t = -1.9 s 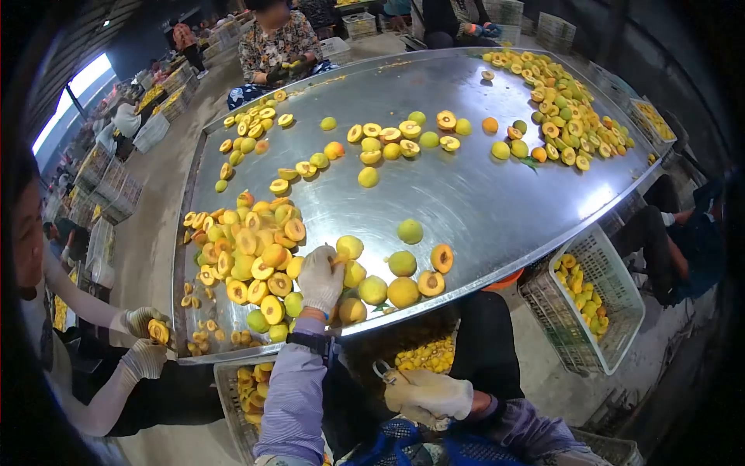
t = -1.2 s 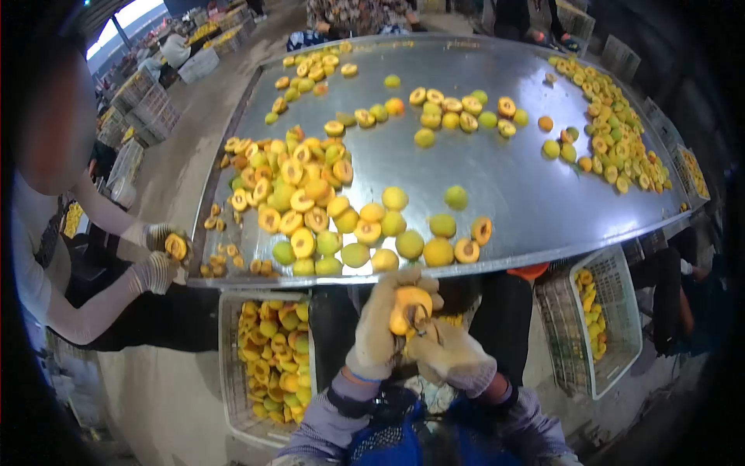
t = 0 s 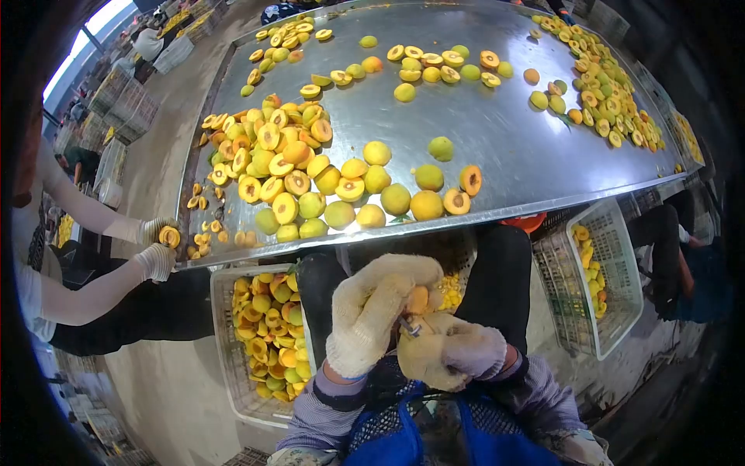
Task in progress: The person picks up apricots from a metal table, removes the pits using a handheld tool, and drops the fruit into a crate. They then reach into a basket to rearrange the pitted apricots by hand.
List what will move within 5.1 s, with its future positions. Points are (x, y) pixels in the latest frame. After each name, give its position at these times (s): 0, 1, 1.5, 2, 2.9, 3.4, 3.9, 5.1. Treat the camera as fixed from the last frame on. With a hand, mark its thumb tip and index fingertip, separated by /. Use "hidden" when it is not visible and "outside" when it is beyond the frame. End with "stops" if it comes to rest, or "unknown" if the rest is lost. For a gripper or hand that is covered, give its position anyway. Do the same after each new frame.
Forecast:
metal loop pitting tool: (412, 325) (403, 307) (415, 284) (407, 260) (414, 295) hidden hidden (417, 323)
yellow apricot half: (350, 189) (350, 189) (358, 193) (387, 230) (415, 260) (404, 266) (393, 272) (379, 297)
left hand: (398, 282)/(422, 266) (297, 281)/(283, 270) (363, 171)/(356, 153) (358, 208)/(381, 194) (395, 254)/(414, 238) (404, 274)/(410, 235) (405, 264)/(415, 243) (418, 287)/(432, 277)
right hand: (417, 345)/(408, 355) (419, 332)/(414, 334) (415, 309)/(422, 327) (402, 289)/(410, 299) (408, 321)/(417, 332) (409, 301)/(403, 296) (405, 322)/(399, 322) (419, 363)/(409, 351)

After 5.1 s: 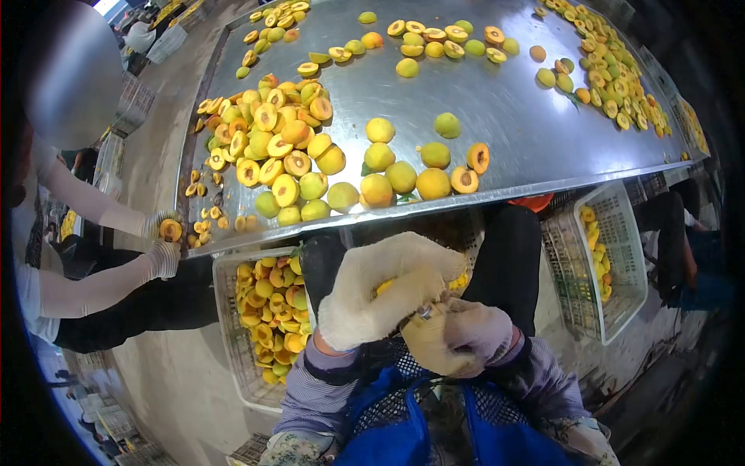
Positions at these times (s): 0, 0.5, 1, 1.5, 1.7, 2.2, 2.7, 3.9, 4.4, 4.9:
metal loop pitting tool: (426, 311) (443, 303) (421, 275) (405, 251) (392, 246) (396, 250) (426, 241) (407, 264) (382, 276) (392, 304)
yellow apricot half: (387, 287) (303, 274) hidden hidden hidden hidden hidden hidden hidden hidden
yellow apricot half: (331, 160) (331, 160) (333, 154) (328, 174) (355, 209) (384, 248) (393, 256) (408, 257) (376, 262) (393, 270)
left hand: (429, 276)/(444, 264) (290, 250)/(302, 246) (341, 149)/(323, 129) (318, 159)/(328, 156) (325, 175)/(358, 168) (346, 213)/(388, 199) (366, 223)/(392, 212) (383, 244)/(390, 227) (335, 237)/(361, 222) (380, 262)/(389, 224)
right hand: (429, 353)/(418, 339) (445, 348)/(441, 341) (433, 297)/(422, 310) (413, 276)/(414, 290) (390, 286)/(398, 291) (394, 293)/(390, 284) (396, 270)/(421, 229) (385, 288)/(402, 265) (380, 321)/(388, 294) (386, 332)/(387, 326)

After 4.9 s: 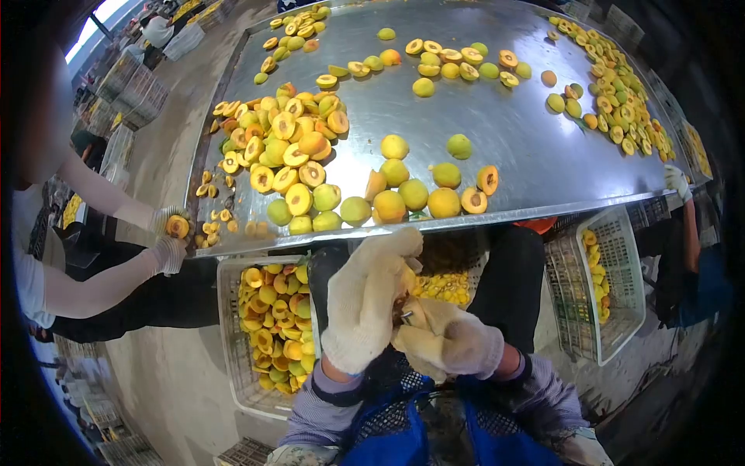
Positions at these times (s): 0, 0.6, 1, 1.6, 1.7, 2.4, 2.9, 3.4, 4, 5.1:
metal loop pitting tool: (405, 315) (421, 314) (431, 313) (428, 317) (429, 316) (431, 313) (434, 307) (427, 298) (435, 281) (408, 270)
yellow apricot half: (406, 283) (399, 287) (408, 291) (406, 292) (413, 297) (439, 295) (443, 292) hidden hidden hidden
red-blushed apricot half: (312, 142) (312, 142) (312, 142) (312, 142) (312, 142) (312, 142) (312, 142) (312, 142) (316, 142) (398, 257)
left hand: (402, 273)/(409, 239) (406, 278)/(407, 247) (421, 285)/(434, 261) (428, 294)/(432, 264) (429, 290)/(430, 261) (432, 301)/(444, 282) (431, 273)/(447, 271) (304, 277)/(298, 270) (323, 144)/(309, 122) (367, 235)/(401, 217)
right hand: (399, 341)/(399, 335) (417, 349)/(414, 351) (429, 360)/(419, 364) (423, 372)/(421, 370) (422, 375)/(424, 373) (437, 370)/(436, 358) (436, 355)/(423, 349) (437, 338)/(430, 342) (434, 303)/(430, 314) (400, 298)/(406, 293)

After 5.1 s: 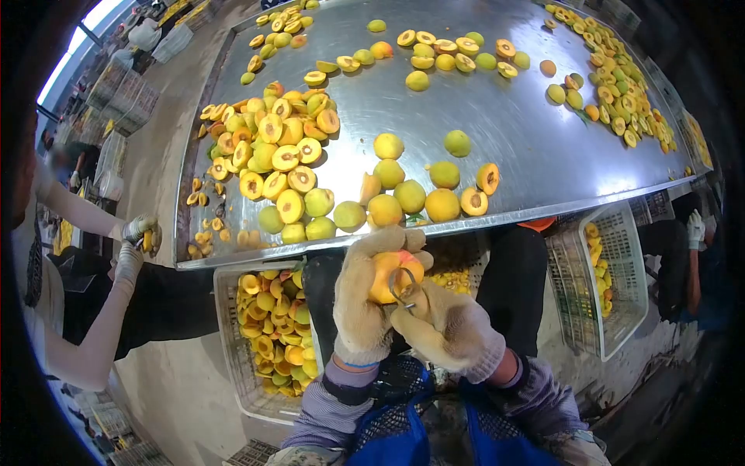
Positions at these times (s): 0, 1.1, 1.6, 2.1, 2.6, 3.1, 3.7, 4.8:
metal loop pitting tool: (405, 289) (427, 342) (408, 329) (409, 306) (443, 281) (464, 262) (444, 304) (472, 326)
red-blushed apricot half: (395, 276) (436, 327) hidden hidden hidden hidden hidden hidden
yellow-green apricot half: (443, 175) (443, 175) (443, 175) (443, 175) (457, 178) (431, 213) (450, 277) (454, 301)
left hand: (359, 259)/(396, 233) (422, 303)/(447, 297) (305, 272)/(298, 261) (444, 214)/(440, 189) (469, 187)/(461, 162) (420, 177)/(442, 181) (440, 268)/(458, 246) (477, 296)/(483, 266)
right hand: (398, 319)/(404, 312) (448, 354)/(413, 353) (428, 349)/(420, 355) (410, 336)/(412, 333) (441, 310)/(446, 317) (456, 290)/(453, 287) (471, 297)/(449, 303) (470, 346)/(448, 353)

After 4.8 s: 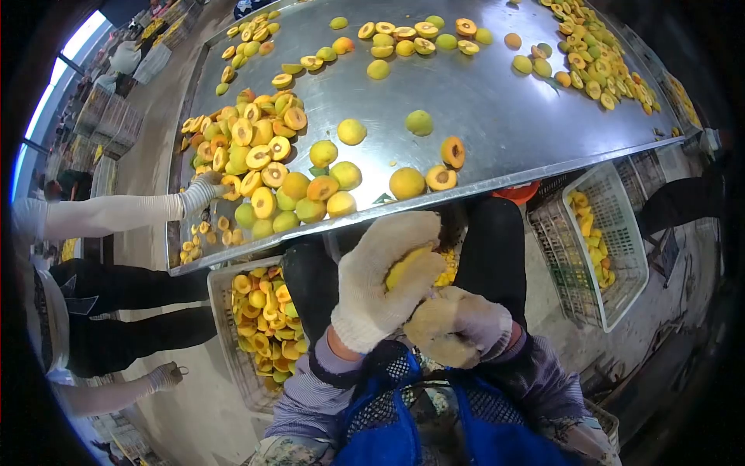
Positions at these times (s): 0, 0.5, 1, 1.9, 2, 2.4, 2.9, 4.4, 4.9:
metal loop pitting tool: (431, 294) (430, 288) (407, 294) (410, 299) (415, 293) (422, 294) (408, 280) (432, 259) (466, 219)
yellow-green apricot half: (407, 268) (415, 257) (432, 270) (442, 278) (442, 272) (341, 262) hidden hidden hidden
large orange apricot half: (406, 183) (406, 183) (406, 183) (406, 183) (406, 183) (406, 183) (411, 185) (415, 235) (406, 271)
left hand: (421, 257)/(426, 227) (426, 256)/(433, 230) (434, 271)/(439, 262) (423, 242)/(443, 244) (414, 239)/(448, 238) (313, 233)/(335, 228) (408, 196)/(411, 180) (404, 231)/(414, 190) (412, 278)/(403, 242)
right hand: (429, 314)/(410, 323) (446, 309)/(423, 314) (406, 307)/(427, 311) (410, 335)/(408, 343) (427, 303)/(423, 296) (450, 328)/(438, 339) (406, 316)/(398, 322) (418, 285)/(421, 276) (443, 249)/(444, 251)

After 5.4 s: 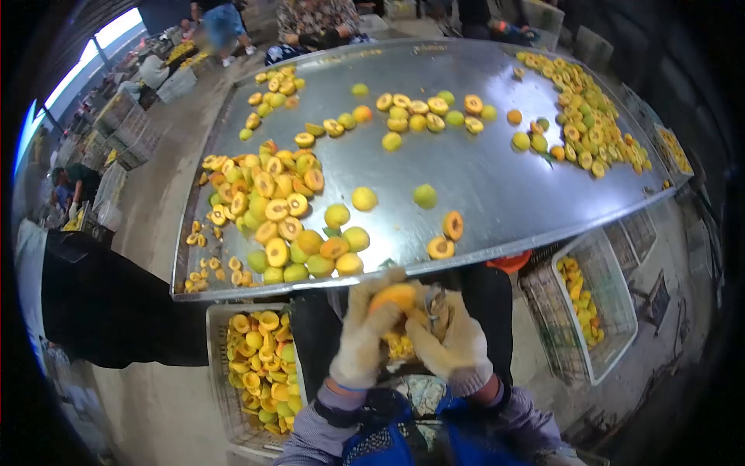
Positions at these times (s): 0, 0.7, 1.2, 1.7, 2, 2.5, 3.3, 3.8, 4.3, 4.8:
metal loop pitting tool: (435, 309) (429, 297) hidden hidden hidden hidden (370, 345) (381, 364) hidden hidden
large orange apricot half: (393, 302) (382, 315) (313, 326) (279, 356) (278, 367) (332, 330) (349, 335) (360, 335) (396, 334) (414, 330)
left hand: (394, 303)/(394, 279) (388, 318)/(370, 293) (310, 344)/(289, 317) (284, 379)/(264, 358) (282, 390)/(263, 369) (336, 350)/(315, 325) (320, 326)/(336, 298) (357, 339)/(349, 303) (405, 341)/(399, 310) (413, 329)/(403, 304)
right hand: (409, 325)/(429, 293) (406, 320)/(410, 311) (339, 330)/(341, 297) (297, 352)/(293, 322) (294, 360)/(288, 332) (323, 361)/(318, 335) (371, 368)/(382, 363) (371, 384)/(370, 377) (399, 388)/(399, 393) (409, 402)/(412, 391)

